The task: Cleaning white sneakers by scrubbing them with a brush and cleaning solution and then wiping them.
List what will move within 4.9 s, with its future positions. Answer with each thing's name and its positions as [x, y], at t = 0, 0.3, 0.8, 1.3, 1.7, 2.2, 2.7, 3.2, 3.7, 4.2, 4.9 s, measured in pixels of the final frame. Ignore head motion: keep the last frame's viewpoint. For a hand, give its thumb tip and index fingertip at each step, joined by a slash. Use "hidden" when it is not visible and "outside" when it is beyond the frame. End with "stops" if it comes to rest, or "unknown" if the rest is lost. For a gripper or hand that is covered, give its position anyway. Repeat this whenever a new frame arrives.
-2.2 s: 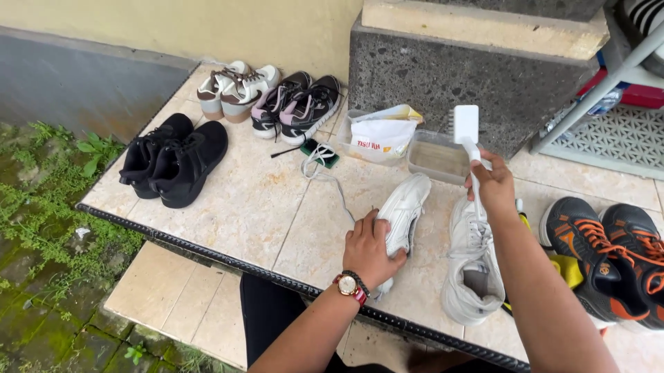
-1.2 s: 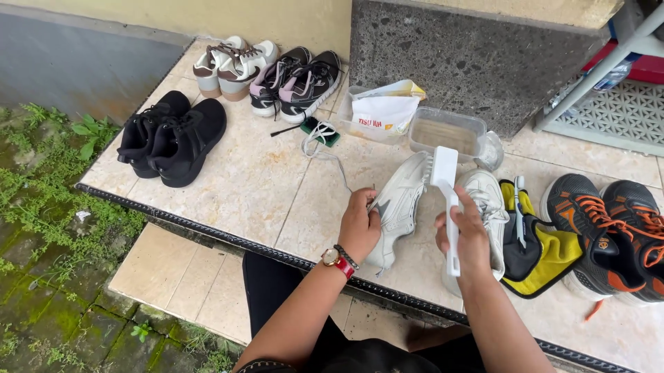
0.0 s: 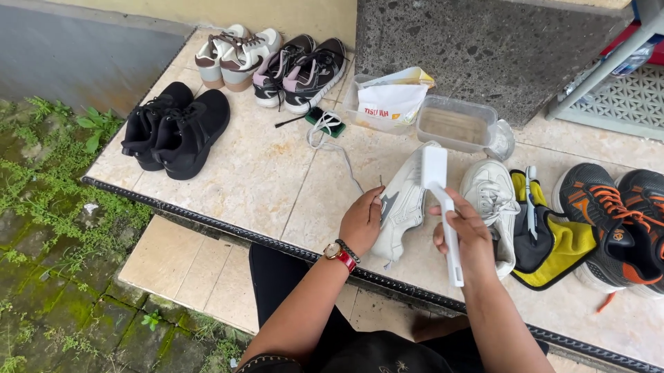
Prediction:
white scrubbing brush: [446, 204] [409, 252] [404, 248] [416, 228] [439, 202] [414, 253] [415, 261] [414, 269] [409, 276] [409, 269] [427, 275]
left hand: [374, 199]/[383, 188] [378, 207]/[370, 182] [383, 213]/[366, 181] [389, 217]/[367, 180] [380, 181]/[376, 160] [422, 157]/[420, 163] [448, 161]/[424, 168] [462, 165]/[419, 178] [470, 163]/[422, 173] [469, 170]/[422, 179] [455, 154]/[416, 170]
right hand: [450, 216]/[448, 190] [414, 261]/[405, 233] [408, 260]/[403, 232] [418, 236]/[416, 210] [437, 209]/[444, 181] [416, 265]/[407, 231] [419, 268]/[408, 236] [419, 277]/[404, 248] [411, 287]/[402, 251] [410, 278]/[404, 245] [433, 285]/[420, 254]

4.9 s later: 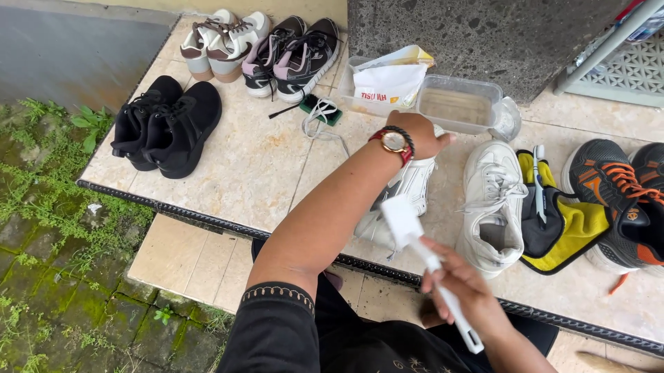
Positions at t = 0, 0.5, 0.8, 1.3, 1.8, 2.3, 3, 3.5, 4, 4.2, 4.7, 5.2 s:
white scrubbing brush: [431, 262] [430, 227] [456, 211] [454, 235] [450, 247] [448, 247] [446, 234] [444, 236] [448, 202] [425, 208] [447, 212] [413, 283]
white sneaker with grey logo: [409, 188] [397, 195] [401, 193] [403, 193] [402, 192] [401, 191] [397, 193] [397, 194] [398, 193] [395, 195] [397, 194] [401, 190]
left hand: [456, 134]/[416, 153] [412, 141]/[427, 136] [413, 141]/[426, 135] [409, 144]/[424, 134] [408, 143]/[424, 135] [410, 140]/[425, 133] [414, 140]/[425, 138] [414, 140]/[426, 138] [410, 138]/[424, 135] [406, 139]/[425, 134] [412, 139]/[424, 134] [413, 139]/[426, 136]
right hand: [437, 272]/[423, 240] [433, 233]/[428, 207] [462, 216]/[457, 193] [461, 240]/[449, 217] [455, 253]/[444, 229] [451, 253]/[439, 227] [441, 246]/[444, 218] [447, 245]/[437, 220] [453, 217]/[450, 187] [431, 221]/[427, 194] [450, 224]/[443, 195] [418, 293]/[401, 262]

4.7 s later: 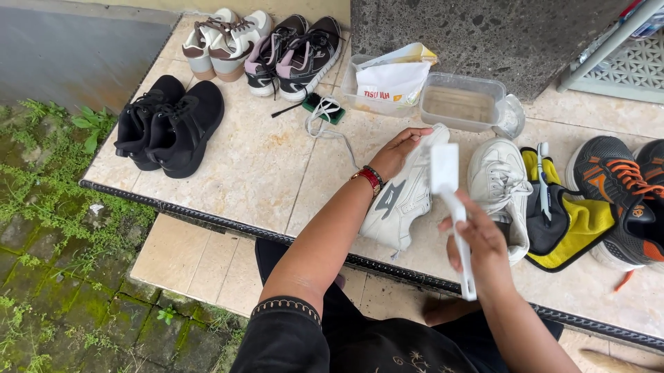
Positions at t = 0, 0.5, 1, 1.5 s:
white scrubbing brush: [456, 210] [422, 282] [429, 279] [452, 262]
white sneaker with grey logo: [404, 193] [408, 189] [411, 187] [412, 175]
left hand: [419, 137]/[430, 132] [420, 138]/[433, 134] [436, 170]/[431, 128] [416, 156]/[391, 125]
right hand: [460, 222]/[452, 193] [427, 292]/[410, 261] [433, 292]/[420, 258] [458, 280]/[448, 241]

